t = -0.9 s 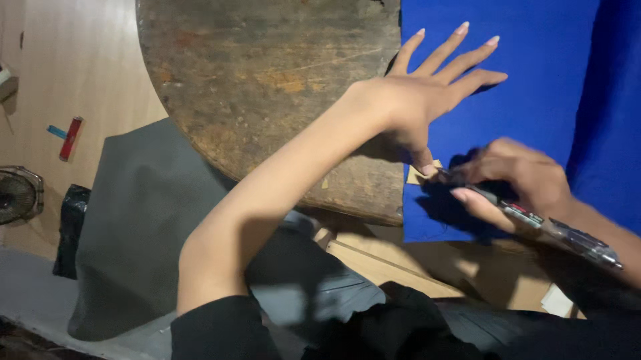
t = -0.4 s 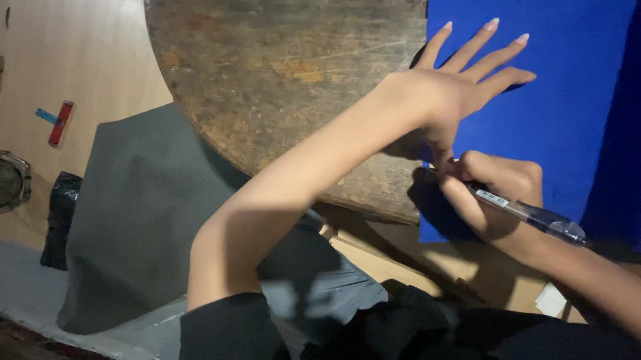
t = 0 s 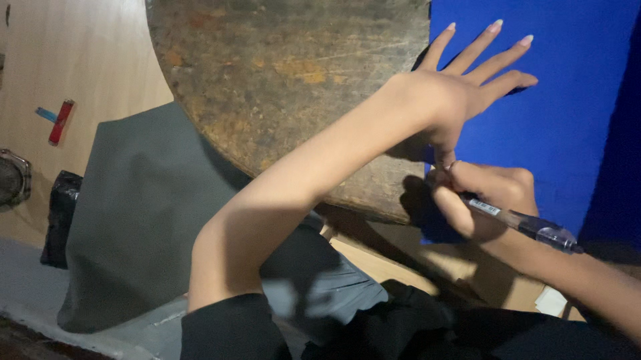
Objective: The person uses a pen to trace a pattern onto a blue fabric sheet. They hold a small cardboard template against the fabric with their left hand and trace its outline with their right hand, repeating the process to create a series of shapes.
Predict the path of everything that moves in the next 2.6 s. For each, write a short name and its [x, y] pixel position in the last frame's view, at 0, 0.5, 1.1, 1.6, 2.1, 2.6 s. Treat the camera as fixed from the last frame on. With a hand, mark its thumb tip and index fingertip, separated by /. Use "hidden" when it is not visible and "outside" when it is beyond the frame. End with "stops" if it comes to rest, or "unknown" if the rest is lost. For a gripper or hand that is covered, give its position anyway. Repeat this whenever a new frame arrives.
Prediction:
black and clear pen: [509, 217] [533, 227] [536, 231] [549, 208] [480, 129] [472, 131]
left hand: [431, 158]/[533, 79] [447, 150]/[539, 56] [464, 239]/[451, 190] [443, 223]/[445, 203] [440, 215]/[443, 196] [447, 211]/[446, 194]
right hand: [443, 180]/[461, 204] [483, 215]/[481, 197] [487, 198]/[482, 195] [476, 179]/[484, 156] [409, 158]/[463, 170] [411, 157]/[455, 174]

